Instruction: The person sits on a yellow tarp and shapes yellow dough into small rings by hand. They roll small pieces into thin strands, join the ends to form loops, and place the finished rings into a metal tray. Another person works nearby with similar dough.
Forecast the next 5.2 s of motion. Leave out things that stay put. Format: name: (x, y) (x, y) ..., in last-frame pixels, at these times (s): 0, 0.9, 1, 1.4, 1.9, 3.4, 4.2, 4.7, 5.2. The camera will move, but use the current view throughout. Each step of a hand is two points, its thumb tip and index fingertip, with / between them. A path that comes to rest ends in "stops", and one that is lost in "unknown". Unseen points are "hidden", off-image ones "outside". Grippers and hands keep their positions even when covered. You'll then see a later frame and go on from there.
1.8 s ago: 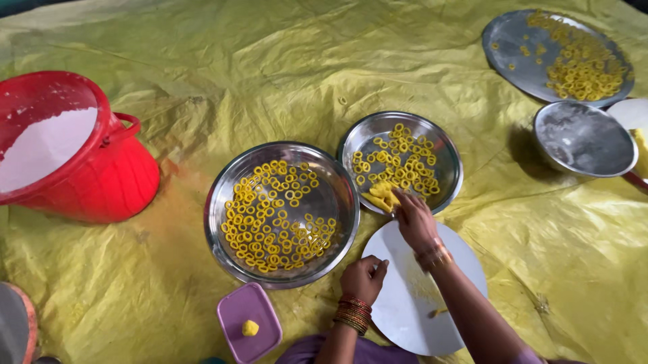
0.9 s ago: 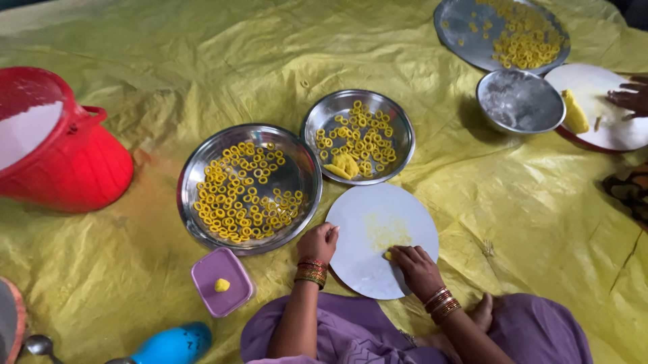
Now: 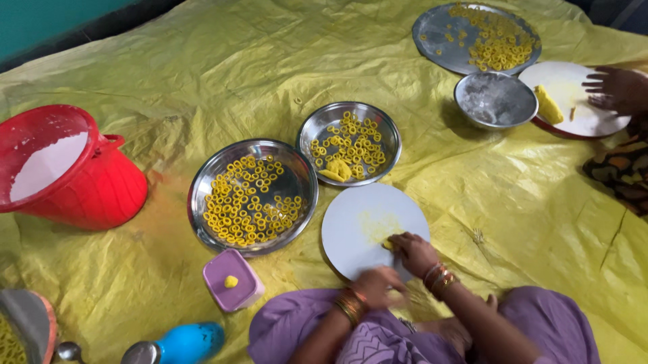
small piece of yellow dough: (389, 244) (385, 243) (386, 242) (379, 212) (371, 175) (400, 255) (396, 237) (419, 236) (419, 236)
left hand: (401, 301)/(402, 295) (453, 332)/(452, 314) (421, 327)/(421, 310) (338, 229)/(338, 225) (346, 227)/(344, 222) (132, 325)/(141, 310) outside outside (442, 321)/(447, 329)
right hand: (399, 248)/(390, 238) (389, 253)/(385, 237) (385, 260)/(385, 239) (391, 241)/(388, 231) (355, 230)/(377, 201) (373, 293)/(379, 258) (395, 246)/(385, 228) (473, 347)/(468, 322) (517, 267)/(518, 260)

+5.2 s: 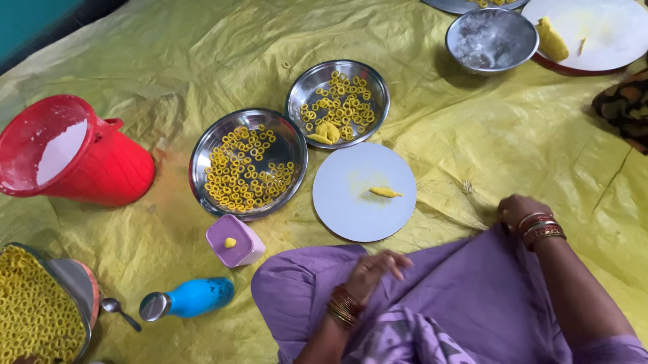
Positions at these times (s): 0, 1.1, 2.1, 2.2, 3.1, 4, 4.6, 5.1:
small piece of yellow dough: (385, 192) hidden hidden hidden (341, 198) (337, 195) (336, 190) (343, 185)
left hand: (400, 268)/(406, 275) (320, 181)/(315, 174) (315, 179)/(316, 174) (316, 178)/(317, 174) (320, 179)/(321, 173) stops
right hand: (498, 215)/(501, 207) (355, 162)/(379, 136) (325, 207)/(349, 178) (332, 188)/(357, 160) (366, 216)/(369, 198) (365, 213)/(362, 202) (360, 197)/(361, 196) (367, 198)/(360, 191)

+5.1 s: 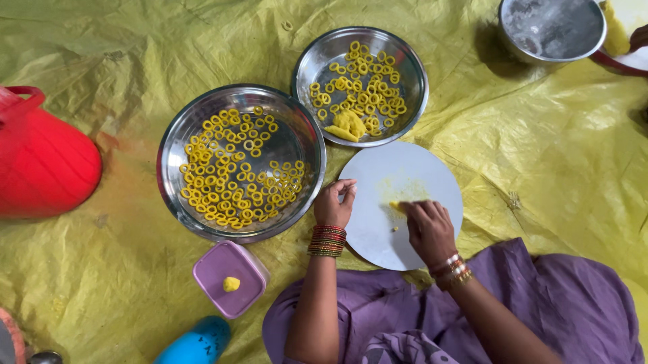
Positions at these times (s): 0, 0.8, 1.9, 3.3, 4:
small piece of yellow dough: (398, 206) hidden (393, 240) (387, 236) (392, 223)
left hand: (355, 188)/(354, 182) (349, 185)/(347, 179) (327, 178)/(343, 174) stops
right hand: (410, 216)/(402, 206) (362, 203)/(387, 165) (357, 246)/(377, 209) (369, 246)/(394, 208) (369, 224)/(396, 185)

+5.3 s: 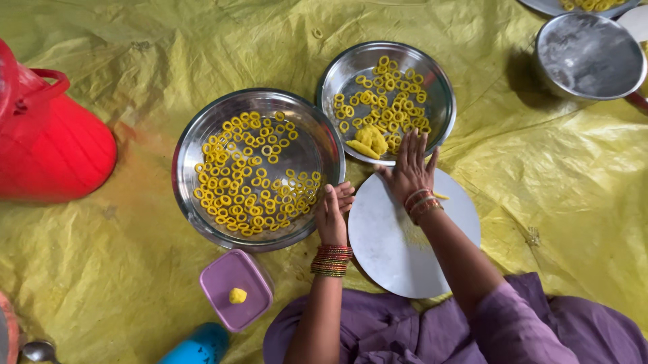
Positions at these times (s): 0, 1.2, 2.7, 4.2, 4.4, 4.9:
small piece of yellow dough: (423, 193) (416, 230) (422, 209) (420, 199) (413, 211) (415, 219)
right hand: (375, 165)/(410, 132) (374, 268)/(407, 221) (364, 175)/(400, 144) (359, 167)/(386, 127) (373, 197)/(407, 163) (379, 218)/(407, 178)

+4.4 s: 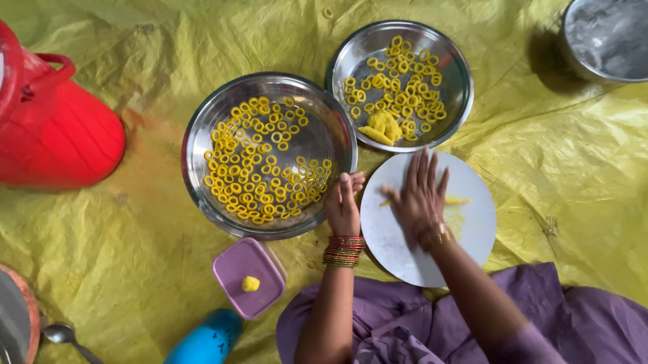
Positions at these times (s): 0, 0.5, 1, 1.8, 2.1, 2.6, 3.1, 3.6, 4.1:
small piece of yellow dough: (424, 201) (426, 210) (422, 227) (422, 210) (419, 235) (422, 210) (423, 206) (421, 233) (430, 194)
left hand: (343, 177)/(358, 175) (347, 175)/(362, 174) (350, 176)/(362, 175) (345, 174)/(360, 173) (351, 175)/(368, 175) (349, 173)/(367, 173) (354, 174)/(373, 175) stops
right hand: (383, 187)/(419, 152) (390, 208)/(419, 167) (387, 238)/(418, 198) (418, 193)/(454, 161) (406, 241)/(439, 203) (414, 195)/(451, 164) (417, 186)/(454, 154) (405, 235)/(438, 199) (429, 162)/(461, 131)

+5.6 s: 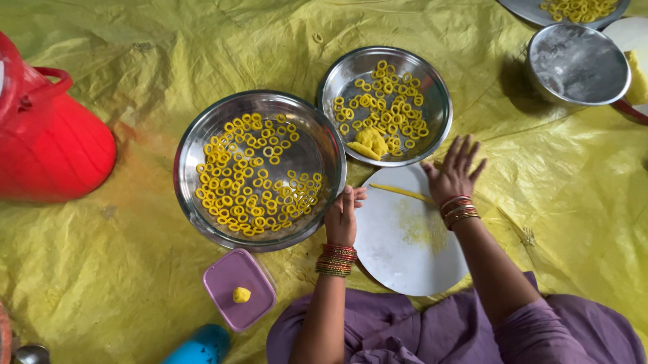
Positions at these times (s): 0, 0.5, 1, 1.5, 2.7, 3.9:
small piece of yellow dough: (423, 197) (416, 225) (417, 220) (421, 218) (420, 227) (423, 235)
left hand: (345, 188)/(364, 189) (343, 187)/(361, 189) (335, 184)/(352, 179) (321, 189)/(339, 175) (326, 186)/(345, 177) (327, 185)/(344, 175)
right hand: (422, 160)/(460, 134) (369, 252)/(401, 213) (368, 243)/(401, 204) (353, 231)/(371, 189) (359, 251)/(381, 208) (363, 264)/(390, 220)

